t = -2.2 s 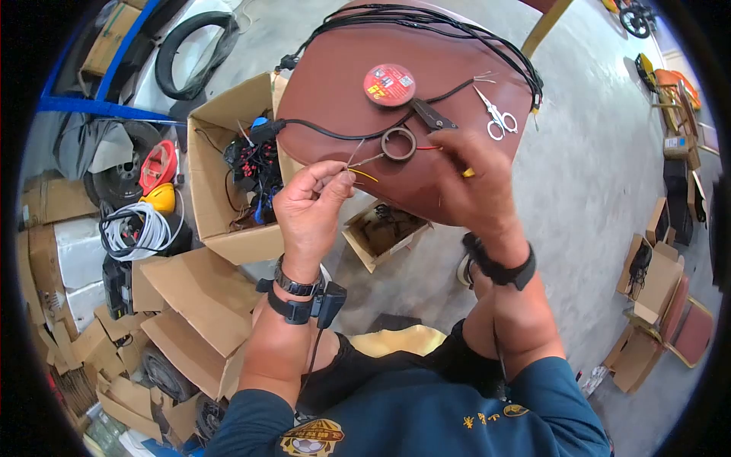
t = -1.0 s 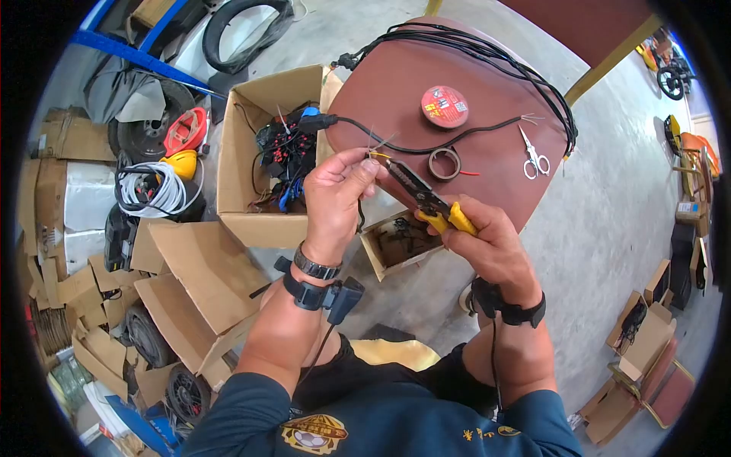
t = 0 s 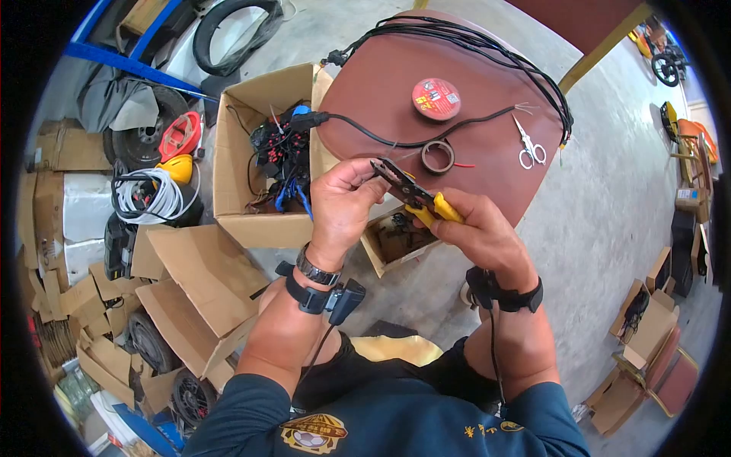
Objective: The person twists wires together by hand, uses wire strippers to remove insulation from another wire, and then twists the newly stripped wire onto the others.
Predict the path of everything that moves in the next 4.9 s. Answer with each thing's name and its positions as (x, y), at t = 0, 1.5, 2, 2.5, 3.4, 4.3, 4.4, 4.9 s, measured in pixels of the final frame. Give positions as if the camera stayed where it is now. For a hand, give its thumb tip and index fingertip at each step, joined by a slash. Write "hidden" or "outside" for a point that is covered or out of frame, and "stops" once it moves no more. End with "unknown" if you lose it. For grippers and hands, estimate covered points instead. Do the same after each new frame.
yellow-handled wire strippers: (418, 199) (416, 202) (416, 201) (415, 203) (417, 198) (470, 154) (477, 157) (491, 165)
thin black cable with exposed yellow and bare wires: (375, 174) (388, 193) (386, 193) (389, 192) (385, 192) (399, 207) (398, 212) (398, 232)
left hand: (383, 180)/(386, 165) (394, 204)/(401, 186) (395, 204)/(401, 186) (386, 190)/(391, 184) (398, 201)/(400, 180) (401, 216)/(404, 203) (402, 221)/(404, 210) (412, 243)/(412, 236)
right hand: (435, 227)/(424, 214) (437, 229)/(419, 211) (435, 228)/(420, 213) (427, 227)/(417, 210) (432, 226)/(421, 212) (473, 187)/(462, 163) (477, 188)/(466, 165) (494, 200)/(479, 176)

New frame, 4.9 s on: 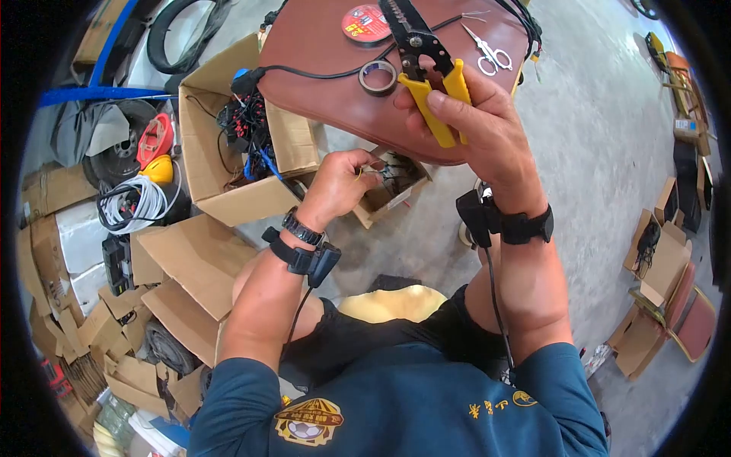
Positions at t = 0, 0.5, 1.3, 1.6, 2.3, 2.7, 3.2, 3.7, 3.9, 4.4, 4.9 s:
thin black cable with exposed yellow and bare wires: (361, 170) (365, 165) (316, 142) (328, 134) (345, 124) (341, 122) (349, 130) (349, 133) (348, 132) (339, 133) (336, 141)
left hand: (378, 179)/(378, 172) (379, 169)/(381, 165) (342, 137)/(344, 134) (347, 138)/(349, 124) (346, 132)/(354, 124) (338, 129)/(348, 127) (345, 138)/(356, 137) (349, 142)/(355, 139) (348, 141)/(353, 136) (338, 139)/(345, 139) (332, 147)/(342, 153)
right hand: (433, 94)/(412, 75) (436, 92)/(422, 76) (341, 142)/(343, 99) (333, 128)/(331, 103) (367, 100)/(364, 88) (386, 81)/(379, 68) (375, 104)/(357, 97) (363, 116)/(363, 122) (364, 116)/(363, 123) (370, 117)/(355, 117) (361, 129)/(348, 121)

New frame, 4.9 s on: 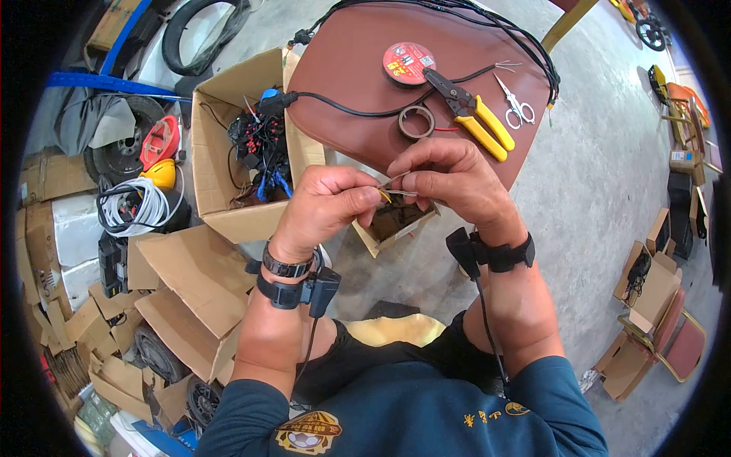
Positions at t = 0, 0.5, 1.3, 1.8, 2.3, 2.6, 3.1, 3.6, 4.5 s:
thin black cable with exposed yellow and bare wires: (379, 189) (379, 189) (379, 184) (380, 182) (384, 193) (387, 196) (381, 192) (371, 182) (365, 158)
left hand: (376, 194)/(382, 199) (376, 195)/(382, 200) (377, 188)/(382, 191) (379, 186)/(382, 192) (383, 199)/(384, 204) (385, 205)/(386, 205) (381, 199)/(381, 198) (370, 187)/(373, 187) (365, 167)/(369, 157)
right hand: (407, 180)/(393, 170) (401, 183)/(394, 177) (410, 184)/(402, 177) (415, 180)/(412, 175) (419, 186)/(416, 179) (421, 185)/(418, 181) (413, 181)/(406, 176) (406, 174)/(401, 168) (422, 144)/(413, 153)

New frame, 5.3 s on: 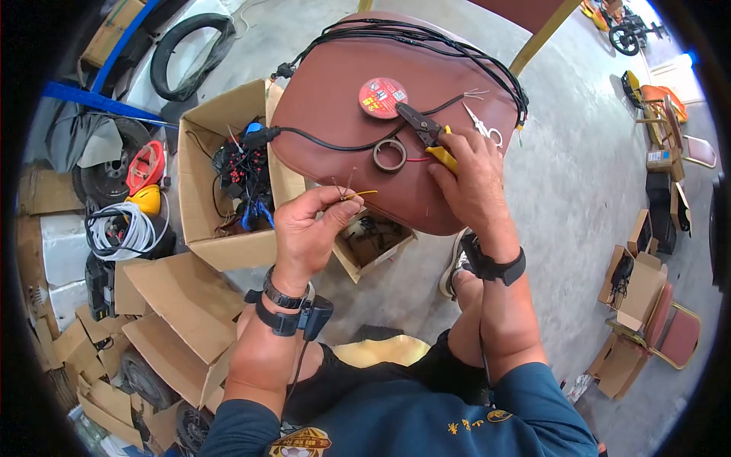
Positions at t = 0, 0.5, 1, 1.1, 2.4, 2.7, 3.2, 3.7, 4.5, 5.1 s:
yellow-handled wire strippers: (434, 138) (424, 149) (361, 204) (359, 206) (356, 203) (357, 206) (355, 207) (354, 206) (360, 209) (361, 208)
thin black cable with exposed yellow and bare wires: (344, 198) (315, 189) (297, 175) (299, 175) (305, 182) (303, 182) (306, 183) (311, 184) stops
left hand: (354, 206)/(353, 196) (325, 193)/(324, 186) (308, 180)/(303, 170) (311, 180)/(304, 171) (312, 182)/(307, 178) (308, 183)/(303, 175) (310, 185)/(309, 177) (313, 184)/(311, 183) stops
right hand: (446, 161)/(449, 140) (427, 173)/(418, 144) (367, 226)/(355, 211) (367, 227)/(355, 209) (366, 223)/(352, 194) (368, 228)/(354, 209) (364, 228)/(352, 210) (364, 227)/(351, 199) (369, 232)/(364, 212) (371, 233)/(363, 210)

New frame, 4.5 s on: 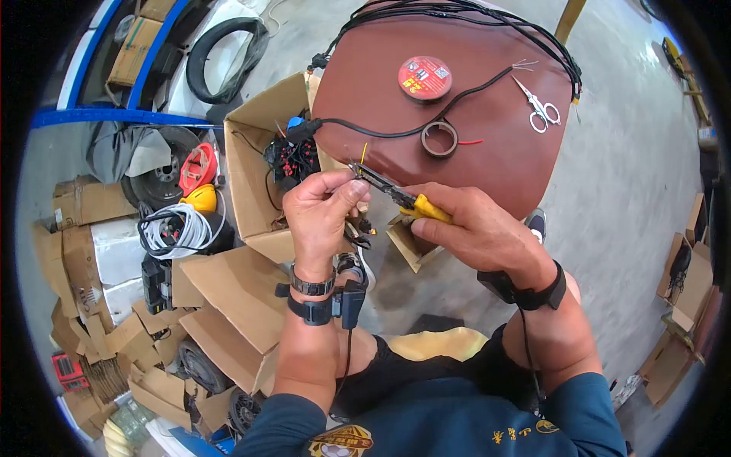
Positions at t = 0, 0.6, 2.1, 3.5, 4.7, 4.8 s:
thin black cable with exposed yellow and bare wires: (355, 178) (357, 175) (358, 194) (352, 189) stops
left hand: (362, 182)/(357, 178) (359, 178)/(357, 177) (373, 194)/(365, 189) (377, 185)/(357, 196) (379, 184)/(354, 204) (379, 181)/(354, 204)
right hand: (418, 226)/(412, 203) (420, 227)/(411, 202) (412, 230)/(405, 192) (410, 220)/(403, 184) (408, 224)/(399, 175) (408, 221)/(400, 174)

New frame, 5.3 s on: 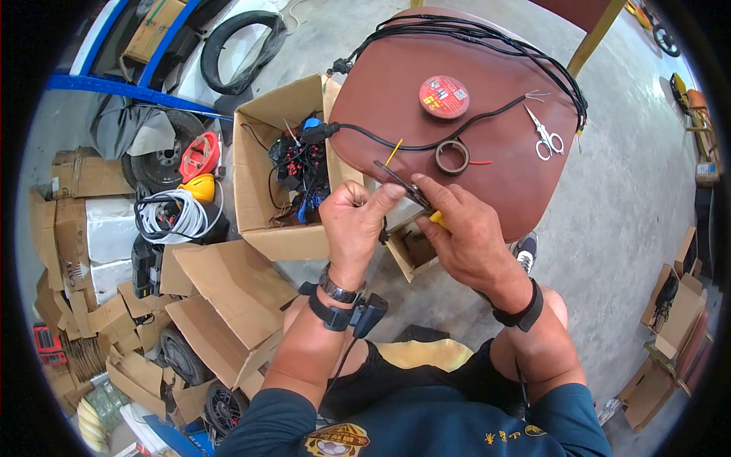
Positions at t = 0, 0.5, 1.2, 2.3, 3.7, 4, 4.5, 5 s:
yellow-handled wire strippers: (421, 202) (439, 235) (471, 248) (494, 155) stops
thin black cable with exposed yellow and bare wires: (356, 202) (339, 207) (342, 226) (406, 213) (412, 200) stops
left hand: (397, 188)/(370, 212) (355, 168)/(343, 200) (364, 194)/(346, 217) (431, 223)/(426, 205) (418, 209)/(414, 200) (416, 207)/(412, 195) (421, 211)/(415, 198) (419, 212)/(413, 205)
right hand: (424, 222)/(421, 178) (444, 251)/(436, 218) (472, 257)/(473, 250) (419, 215)/(417, 201) (442, 185)/(438, 175) (429, 205)/(426, 183) (446, 180)/(437, 185) (450, 181)/(442, 187)

